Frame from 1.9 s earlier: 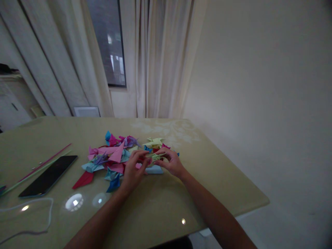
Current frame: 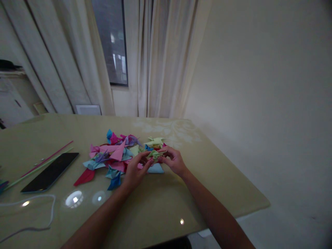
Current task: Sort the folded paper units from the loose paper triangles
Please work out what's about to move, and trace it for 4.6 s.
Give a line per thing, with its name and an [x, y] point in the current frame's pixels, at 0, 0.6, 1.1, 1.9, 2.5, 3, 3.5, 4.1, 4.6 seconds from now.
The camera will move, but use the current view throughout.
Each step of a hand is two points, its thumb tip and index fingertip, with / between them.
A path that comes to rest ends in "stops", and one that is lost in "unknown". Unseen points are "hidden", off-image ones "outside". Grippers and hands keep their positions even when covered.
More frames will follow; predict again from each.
small pale green origami crane: [155, 154] [155, 154] [156, 154] [158, 153] [169, 145] [188, 145] [183, 148] stops
small red origami unit: hidden hidden hidden hidden [159, 160] [159, 160] [159, 160] [160, 162] [159, 166]
left hand: [153, 160]/[151, 152] [154, 161]/[151, 152] [152, 160]/[151, 154] [151, 159]/[151, 155] [150, 159]/[152, 156] [154, 170]/[155, 166] [142, 165]/[150, 163] [158, 167]/[162, 165] [158, 167]/[160, 168]
right hand: [158, 159]/[157, 153] [158, 158]/[157, 153] [159, 157]/[158, 152] [161, 155]/[160, 150] [172, 145]/[171, 142] [190, 144]/[191, 145] [185, 146]/[185, 145] [166, 150]/[165, 148] [171, 147]/[169, 149]

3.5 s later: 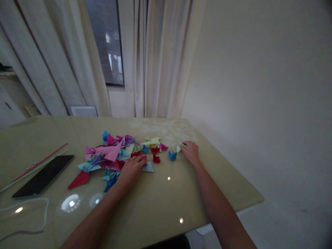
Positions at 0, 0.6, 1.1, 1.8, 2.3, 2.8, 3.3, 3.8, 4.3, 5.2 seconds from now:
small blue origami unit: [172, 156] [172, 156] [172, 156] [172, 156] [172, 156] [149, 157] [163, 141] [190, 139] [188, 142] [191, 144]
small magenta origami unit: [163, 147] [163, 147] [166, 148] [171, 147] [172, 162] stops
small red origami unit: [156, 159] [157, 162] [156, 166] [155, 168] [162, 172] [166, 175] [170, 173] stops
pale green origami pinwheel: [152, 142] [152, 142] [152, 142] [152, 142] [152, 142] [152, 142] [152, 142] [152, 142] [145, 146] [160, 153]
left hand: [139, 165]/[147, 163] [155, 166]/[159, 164] [155, 167]/[157, 168] [154, 168]/[156, 167] [160, 175]/[162, 174] [158, 175]/[164, 176] [157, 175]/[163, 176] [162, 152]/[164, 150] [145, 153]/[147, 152] [150, 153]/[152, 149]
right hand: [182, 145]/[182, 144] [163, 150]/[162, 148] [168, 147]/[166, 149] [170, 146]/[171, 145] [174, 163]/[173, 161] [154, 160]/[150, 155] [168, 144]/[167, 143] [192, 139]/[191, 141] [191, 141]/[190, 143] [159, 155]/[159, 151]

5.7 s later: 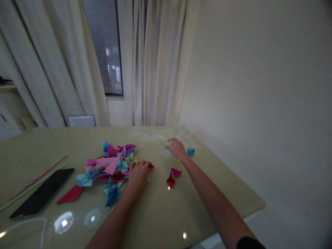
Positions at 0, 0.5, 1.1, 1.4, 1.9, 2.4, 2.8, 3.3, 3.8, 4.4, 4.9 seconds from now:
small magenta origami unit: [176, 173] [176, 174] [176, 176] [177, 176] [177, 182] [177, 182] [177, 182] [177, 182] [177, 182] [177, 182] hidden
small red origami unit: [150, 166] [154, 163] [166, 169] [174, 173] [176, 177] stops
small blue origami unit: [153, 162] [153, 162] [153, 162] [153, 162] [160, 166] [166, 170] [170, 164] [172, 167] [171, 168] hidden hidden
small red origami unit: [141, 165] [141, 165] [141, 165] [141, 165] hidden hidden hidden [162, 167] [162, 168] [165, 169] hidden
small yellow origami unit: [137, 159] [137, 159] [137, 159] [137, 159] [137, 159] [137, 159] [137, 159] [137, 159] [137, 159] [151, 164] [164, 168]
left hand: [148, 167]/[150, 165] [150, 166]/[153, 164] [169, 178]/[172, 176] [157, 174]/[164, 173] [148, 169]/[150, 168] [159, 175]/[161, 163] [158, 174]/[160, 163] [160, 177]/[162, 163] [161, 176]/[162, 163] [143, 166]/[146, 162] [148, 167]/[152, 160]
right hand: [168, 144]/[168, 141] [163, 164]/[165, 163] [171, 172]/[170, 171] [173, 172]/[171, 170] [172, 178]/[170, 170] [163, 171]/[160, 169] [168, 166]/[167, 166] [170, 169]/[168, 165] [169, 168]/[168, 168] [161, 169]/[160, 171] [161, 175]/[158, 164]

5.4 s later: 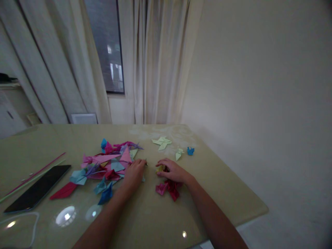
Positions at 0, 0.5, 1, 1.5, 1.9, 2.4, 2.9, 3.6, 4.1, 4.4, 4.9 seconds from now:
small green origami unit: [143, 164] [160, 170] stops
pink paper triangle: [126, 156] [126, 156] [131, 154] [143, 158] [159, 163] [163, 161] [163, 162] [164, 151] [165, 154] [164, 162] [165, 160]
small light blue origami unit: [117, 166] [117, 166] [117, 166] [117, 166] [117, 166] [117, 166] [130, 161] [146, 155] [149, 158] [154, 161] [156, 160]
pale green paper triangle: [133, 153] [133, 153] [133, 153] [133, 153] [133, 153] [133, 153] [142, 155] [140, 156] stops
left hand: [141, 167]/[146, 164] [144, 164]/[147, 160] [140, 164]/[143, 161] [146, 166]/[154, 162] [152, 172]/[160, 170] [138, 163]/[135, 156] [139, 159]/[141, 154] [145, 158]/[143, 151] [147, 161]/[150, 157] [151, 164]/[154, 161] [151, 164]/[155, 159]
right hand: [157, 174]/[155, 167] [159, 171]/[156, 168] [160, 171]/[157, 169] [159, 171]/[157, 168] [157, 169]/[154, 155] [164, 163]/[158, 157] [166, 164]/[157, 157] [165, 155]/[166, 160] [166, 157]/[163, 156] [160, 163]/[158, 160] [163, 159]/[160, 159]

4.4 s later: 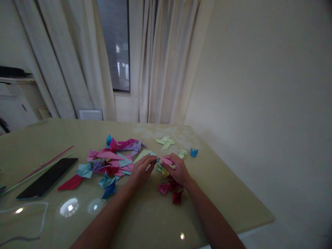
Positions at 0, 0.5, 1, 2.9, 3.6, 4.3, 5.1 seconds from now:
pink paper triangle: [168, 162] [168, 160] [194, 144] [174, 149] [164, 154] [157, 153] [148, 152]
small light blue origami unit: [158, 160] [160, 159] [182, 146] hidden [174, 155] stops
pale green paper triangle: [143, 155] [143, 155] [151, 159] [159, 150] hidden hidden hidden
left hand: [154, 163]/[157, 160] [155, 163]/[159, 158] [143, 163]/[143, 162] [153, 157]/[158, 162] [160, 160]/[163, 166] unknown
right hand: [163, 163]/[162, 160] [166, 159]/[164, 158] [186, 146]/[186, 147] [174, 152]/[167, 163] [160, 161]/[162, 163] [175, 152]/[173, 154] [161, 176]/[163, 159]

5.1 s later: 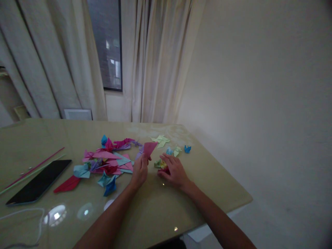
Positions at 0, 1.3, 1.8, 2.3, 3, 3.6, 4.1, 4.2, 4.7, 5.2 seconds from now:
pink paper triangle: [149, 149] [181, 194] [181, 195] [174, 207] stops
lavender origami crane: [141, 151] [155, 152] [164, 152] stops
light blue paper triangle: hidden hidden [142, 172] [152, 167] [176, 192] [172, 197] stops
light blue paper triangle: [122, 160] [122, 160] [122, 160] [122, 160] [122, 160] [124, 157] [128, 159] [133, 159] [145, 173] [163, 191]
left hand: [145, 153]/[150, 161] [148, 163]/[155, 155] [138, 176]/[142, 166] [148, 170]/[149, 169] [171, 198]/[176, 178] [133, 167]/[133, 160] [133, 168]/[139, 166] [135, 164]/[140, 158] [143, 157]/[141, 152] [155, 168]/[157, 168]
right hand: [158, 172]/[160, 157] [179, 193]/[177, 186] [177, 195]/[176, 186] [178, 191]/[177, 185] [183, 194]/[183, 199] [181, 190]/[187, 199] [180, 190]/[188, 198] [180, 191]/[188, 198] [183, 188]/[184, 196] [173, 185]/[173, 181]

